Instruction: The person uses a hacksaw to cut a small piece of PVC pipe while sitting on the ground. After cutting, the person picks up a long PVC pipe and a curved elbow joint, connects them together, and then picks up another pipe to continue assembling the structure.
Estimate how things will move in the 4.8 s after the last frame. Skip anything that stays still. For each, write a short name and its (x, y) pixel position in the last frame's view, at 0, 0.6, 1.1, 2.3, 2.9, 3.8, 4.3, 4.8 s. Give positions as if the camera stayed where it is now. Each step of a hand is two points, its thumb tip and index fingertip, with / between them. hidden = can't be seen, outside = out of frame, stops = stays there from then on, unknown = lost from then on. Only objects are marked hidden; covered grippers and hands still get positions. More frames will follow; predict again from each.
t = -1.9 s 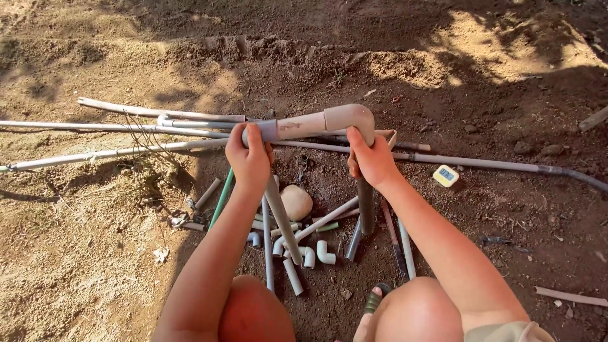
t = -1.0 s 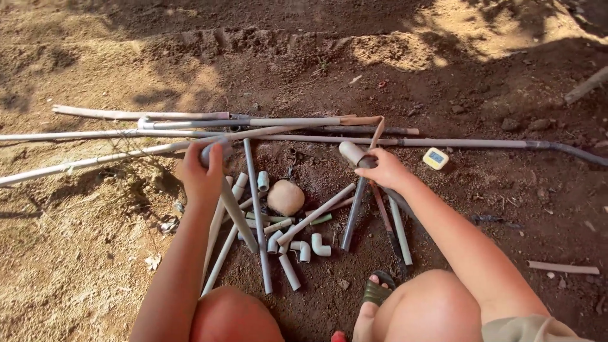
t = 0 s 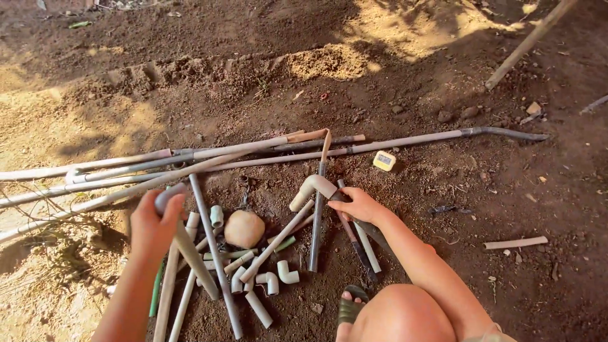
grey PVC pipe with blue-grey elbow: (187, 249) (177, 251) (174, 247) (164, 249) (176, 288) (130, 306) (148, 256) (169, 248)
dark pipe with beige elbow and short stub: (353, 209) (385, 220) (396, 258) (386, 283) stops
bent pipe with dark and tan sections: (318, 209) (318, 209) (318, 209) (303, 190) (243, 206) (270, 221) (293, 224) (315, 231)
thin grey pipe with elbow and white tip: (131, 168) (131, 168) (131, 168) (139, 157) (132, 180) (130, 168) (126, 170) (137, 171)
left hand: (180, 200)/(172, 193) (155, 210)/(151, 202) (150, 207)/(147, 200) (114, 208)/(132, 200) (187, 215)/(193, 209) (246, 218)/(233, 215) (266, 205)/(248, 202) (292, 207)/(273, 200)
right hand: (333, 206)/(334, 203) (379, 225)/(383, 225) (390, 243)/(394, 237) (285, 239)/(273, 227) (243, 226)/(229, 191) (260, 232)/(253, 207) (263, 222)/(265, 212) (276, 219)/(287, 221)

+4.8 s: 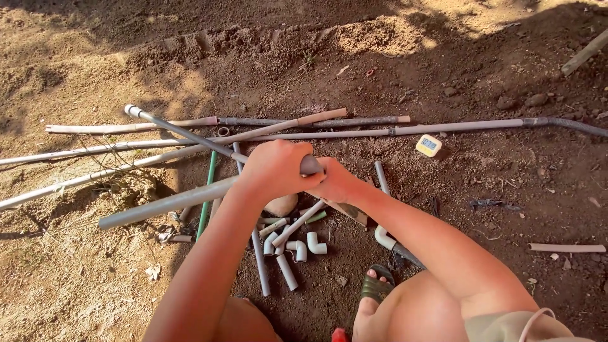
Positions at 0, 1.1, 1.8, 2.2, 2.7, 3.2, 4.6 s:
grey PVC pipe with blue-grey elbow: (201, 195) (220, 168) (310, 80) (307, 82) (345, 57) (354, 56) (360, 87)
bent pipe with dark and tan sections: (337, 199) (351, 190) (390, 169) (390, 172) (398, 166) (405, 172) (416, 183)
thin grey pipe with elbow and white tip: (181, 131) (174, 132) (158, 124) (164, 127) (164, 125) (169, 125) (291, 135)
left hand: (316, 172)/(299, 164) (346, 154)/(332, 128) (260, 96)/(232, 66) (265, 85)/(240, 61) (274, 133)/(253, 119) (288, 129)/(266, 101) (404, 277)/(404, 264)
right hand: (300, 184)/(311, 188) (323, 158)/(325, 155) (401, 119)/(408, 127) (397, 121)/(402, 127) (413, 112)/(420, 118) (426, 116)/(429, 126) (406, 152)/(414, 157)

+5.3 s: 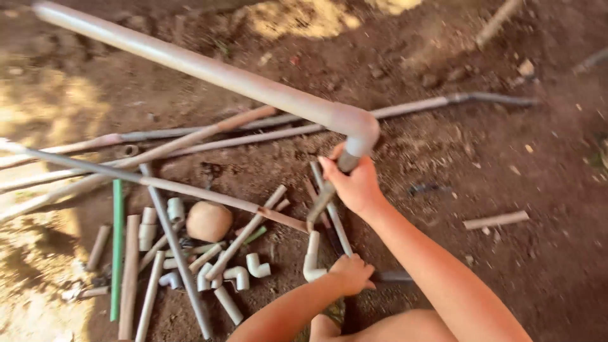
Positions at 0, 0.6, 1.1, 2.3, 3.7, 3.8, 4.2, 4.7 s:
grey PVC pipe with blue-grey elbow: (214, 72) (269, 81) (262, 113) (266, 134) (261, 119) stops
dark pipe with beige elbow and short stub: (366, 276) (135, 200) outside outside outside outside outside outside
bent pipe with dark and tan sections: (330, 190) (340, 201) (344, 201) (348, 205) (347, 204) (350, 203) stops
thin grey pipe with elbow and white tip: (81, 164) outside outside outside outside outside outside outside
left hand: (372, 287)/(361, 274) (154, 217)/(141, 215) outside outside outside outside outside unknown
right hand: (324, 163)/(330, 163) (354, 169)/(343, 162) (359, 173)/(346, 165) (367, 187)/(356, 178) (367, 182)/(356, 172) stops

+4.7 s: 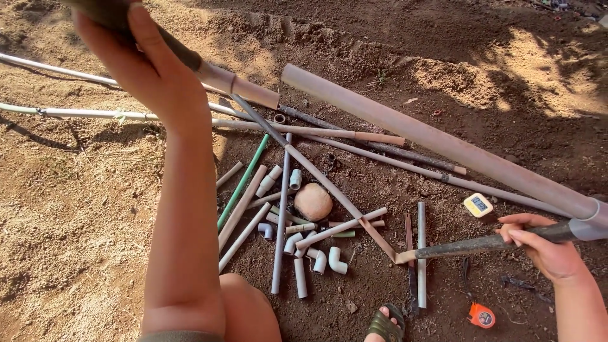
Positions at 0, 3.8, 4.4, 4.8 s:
grey PVC pipe with blue-grey elbow: (437, 143) (508, 231) (499, 219) (467, 174)
dark pipe with beige elbow and short stub: (171, 46) (224, 105) (293, 105) (276, 107)
bent pipe with dark and tan sections: (485, 243) outside outside (544, 309)
thin grey pipe with elbow and white tip: (257, 118) (342, 127) stops
left hand: (133, 13)/outside (203, 47)/(210, 48) (292, 59)/(287, 48) (270, 49)/(272, 53)
right hand: (514, 233)/(503, 222) (586, 332)/(586, 320) (597, 327)/(601, 324) (563, 277)/(565, 278)

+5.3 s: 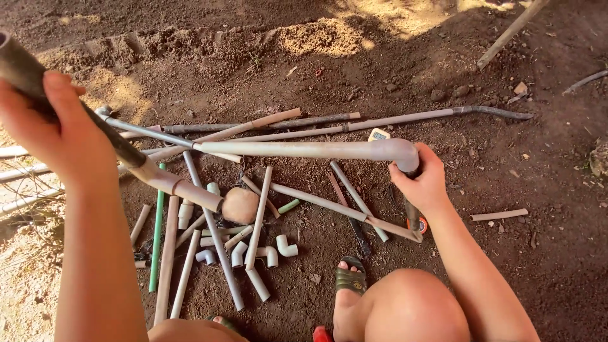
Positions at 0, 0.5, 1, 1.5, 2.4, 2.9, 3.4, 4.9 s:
grey PVC pipe with blue-grey elbow: (309, 149) (359, 119) (368, 124) (412, 133) (434, 75) (415, 86) (419, 120) (424, 133)
dark pipe with beige elbow and short stub: (105, 131) (128, 138) (201, 139) (244, 133) (284, 135) (223, 130) (42, 128) (72, 112)
bent pipe with dark and tan sections: (411, 204) (447, 198) (449, 205) (473, 219) (483, 146) (472, 151) (489, 164) (493, 187)
left hand: (46, 73)/(36, 66) (78, 78)/(84, 73) (184, 83)/(174, 78) (235, 72)/(229, 77) (288, 75)/(283, 71) (217, 54)/(203, 57) outside outside
right hand: (393, 169)/(400, 154) (473, 155)/(487, 137) (482, 167)/(500, 154) (526, 181)/(536, 177) (361, 112)/(361, 37) (349, 106)/(359, 76) (338, 154)/(348, 107) (336, 150)/(353, 119)

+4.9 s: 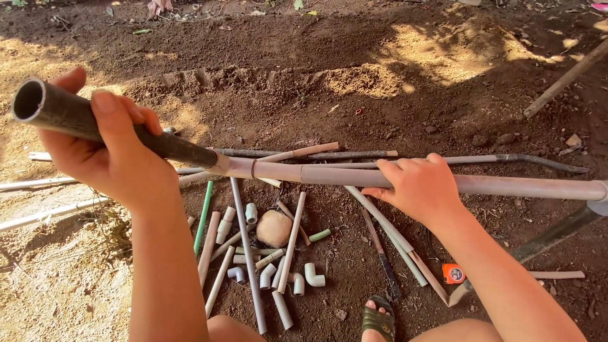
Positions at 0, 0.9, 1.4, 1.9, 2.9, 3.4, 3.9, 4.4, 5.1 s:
grey PVC pipe with blue-grey elbow: (456, 183) (469, 176) (400, 193) (384, 168) (606, 186) (557, 151) (502, 150) (473, 147) (448, 181)
dark pipe with beige elbow and short stub: (157, 143) (146, 152) (261, 196) (161, 239) (147, 269) (147, 270) (156, 273) (162, 270) (159, 269)
bent pipe with dark and tan sections: (532, 247) (531, 245) (518, 242) (481, 250) (424, 153) (423, 87) (407, 81) (370, 95) (321, 198)
left hand: (105, 94)/(75, 83) (165, 97)/(144, 98) (304, 172)/(280, 167) (196, 206)/(181, 205) (162, 226)/(149, 232) (159, 228)/(152, 232) (169, 232)/(155, 236) (174, 232)/(164, 240) (170, 228)/(162, 238)
right hand: (365, 191)/(385, 163) (391, 175)/(398, 161) (370, 201)/(370, 184) (456, 181)/(470, 171) outside (532, 143)/(520, 152) (451, 144)/(452, 152) (420, 149)/(420, 157) (404, 226)/(408, 230)

